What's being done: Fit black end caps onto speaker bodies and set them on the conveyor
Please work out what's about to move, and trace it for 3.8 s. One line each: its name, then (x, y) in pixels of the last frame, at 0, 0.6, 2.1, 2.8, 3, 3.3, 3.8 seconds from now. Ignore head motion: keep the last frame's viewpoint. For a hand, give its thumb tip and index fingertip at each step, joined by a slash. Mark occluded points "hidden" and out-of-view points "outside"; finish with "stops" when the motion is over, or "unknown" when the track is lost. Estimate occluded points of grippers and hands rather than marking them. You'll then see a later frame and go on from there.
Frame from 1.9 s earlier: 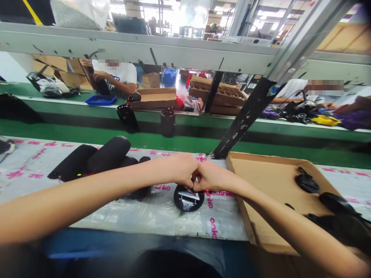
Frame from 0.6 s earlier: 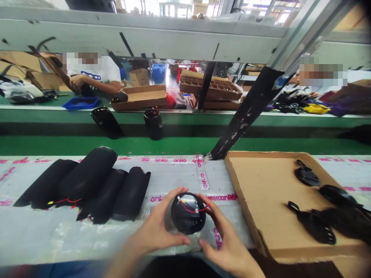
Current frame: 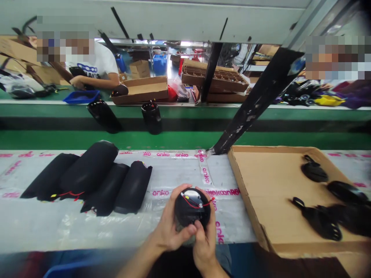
black cylindrical speaker body: (192, 210) (191, 208) (200, 212) (200, 212) (203, 214) (197, 212) (200, 212)
black end cap with strap: (322, 223) (322, 223) (227, 197) (227, 206) (227, 207) (226, 206) (227, 209)
left hand: (193, 229)/(186, 187) (187, 218)/(181, 190) (208, 204)/(211, 205) (208, 201)/(210, 204) (206, 202)/(212, 207) (205, 203)/(212, 207) (207, 203)/(211, 211)
right hand: (196, 216)/(201, 195) (212, 223)/(209, 195) (245, 196)/(223, 176) (247, 221)/(223, 184) (241, 225)/(225, 186) (248, 209)/(223, 186) (248, 227)/(224, 187)

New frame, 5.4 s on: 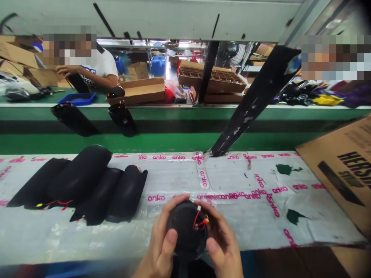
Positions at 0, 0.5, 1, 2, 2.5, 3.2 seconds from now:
black cylindrical speaker body: (187, 233) (186, 213) (186, 211) (186, 219) (184, 220) (188, 221)
black end cap with strap: (187, 228) (186, 233) (187, 225) (195, 218) (192, 219) (189, 216)
left hand: (173, 232)/(182, 201) (169, 245)/(183, 213) (164, 225)/(172, 211) (183, 250)/(190, 195) (185, 255)/(188, 194) (172, 200)/(191, 191)

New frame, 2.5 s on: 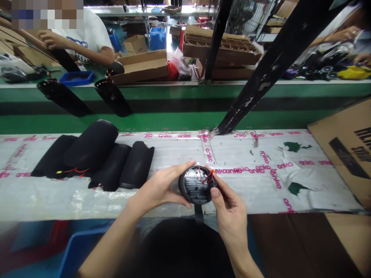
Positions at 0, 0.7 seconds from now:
left hand: (193, 211)/(195, 163) (180, 167)/(198, 161)

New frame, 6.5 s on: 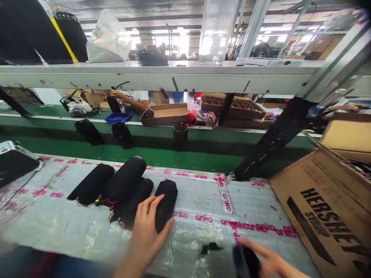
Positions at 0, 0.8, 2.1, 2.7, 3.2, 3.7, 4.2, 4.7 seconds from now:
black cylindrical speaker body: (164, 204) (200, 218) (212, 222) (215, 226) (217, 226) (212, 224) (214, 223) (214, 228)
black end cap with strap: (247, 261) (235, 210) (236, 217) (243, 214) (239, 216) (237, 219) (239, 213) (239, 221)
left hand: (166, 212)/(162, 195) (200, 242)/(189, 198) (223, 215)/(222, 217) (219, 214)/(226, 217) (220, 215)/(223, 214) (215, 213)/(218, 216) (223, 218)/(226, 218) (223, 217)/(222, 220)
right hand: (240, 235)/(236, 222) (195, 239)/(201, 201) (252, 215)/(220, 197) (259, 215)/(227, 192) (251, 235)/(230, 196) (250, 238)/(229, 199) (256, 216)/(229, 205) (252, 240)/(232, 201)

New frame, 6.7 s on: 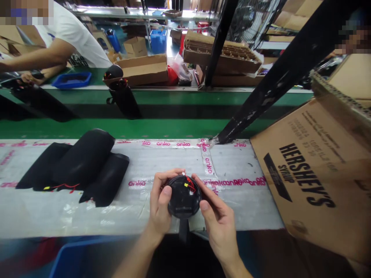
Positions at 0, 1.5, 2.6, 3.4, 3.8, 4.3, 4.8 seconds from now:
black cylindrical speaker body: (184, 201) (185, 197) (187, 206) (193, 199) (193, 185) (192, 171) (189, 170)
black end cap with strap: (184, 196) (185, 193) (187, 203) (196, 195) (193, 192) (190, 181) (188, 180)
left hand: (168, 186)/(177, 177) (165, 187)/(176, 181) (171, 183)/(187, 178) (190, 195)/(190, 195) (188, 204)/(185, 214) (176, 193)/(183, 192) (166, 189)/(179, 175)
right hand: (200, 199)/(197, 179) (198, 202)/(199, 187) (198, 196)/(198, 176) (194, 203)/(193, 179) (192, 203)/(195, 180) (198, 195)/(195, 182) (198, 193)/(195, 182)

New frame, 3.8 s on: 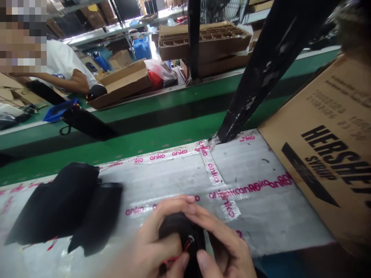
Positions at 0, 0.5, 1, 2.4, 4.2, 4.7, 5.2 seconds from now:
black cylindrical speaker body: (180, 236) (176, 208) (173, 206) outside (144, 106) (142, 110) (142, 110)
black end cap with strap: (183, 246) (177, 226) (173, 225) outside (129, 90) (135, 92) (135, 92)
black cylindrical speaker body: (65, 199) (65, 199) (65, 199) (65, 199) (64, 207) (90, 211) (191, 214)
left hand: (186, 250)/(184, 267) (167, 237)/(176, 234) (152, 234)/(171, 205) (152, 241)/(176, 210) (70, 219)/(36, 208) (104, 228)/(35, 186) (189, 267)/(170, 197)
right hand: (192, 249)/(188, 215) (196, 238)/(193, 212) (197, 233)/(192, 211) (202, 231)/(196, 204) (149, 109)/(154, 104) (159, 145)/(157, 126) (198, 227)/(193, 190)

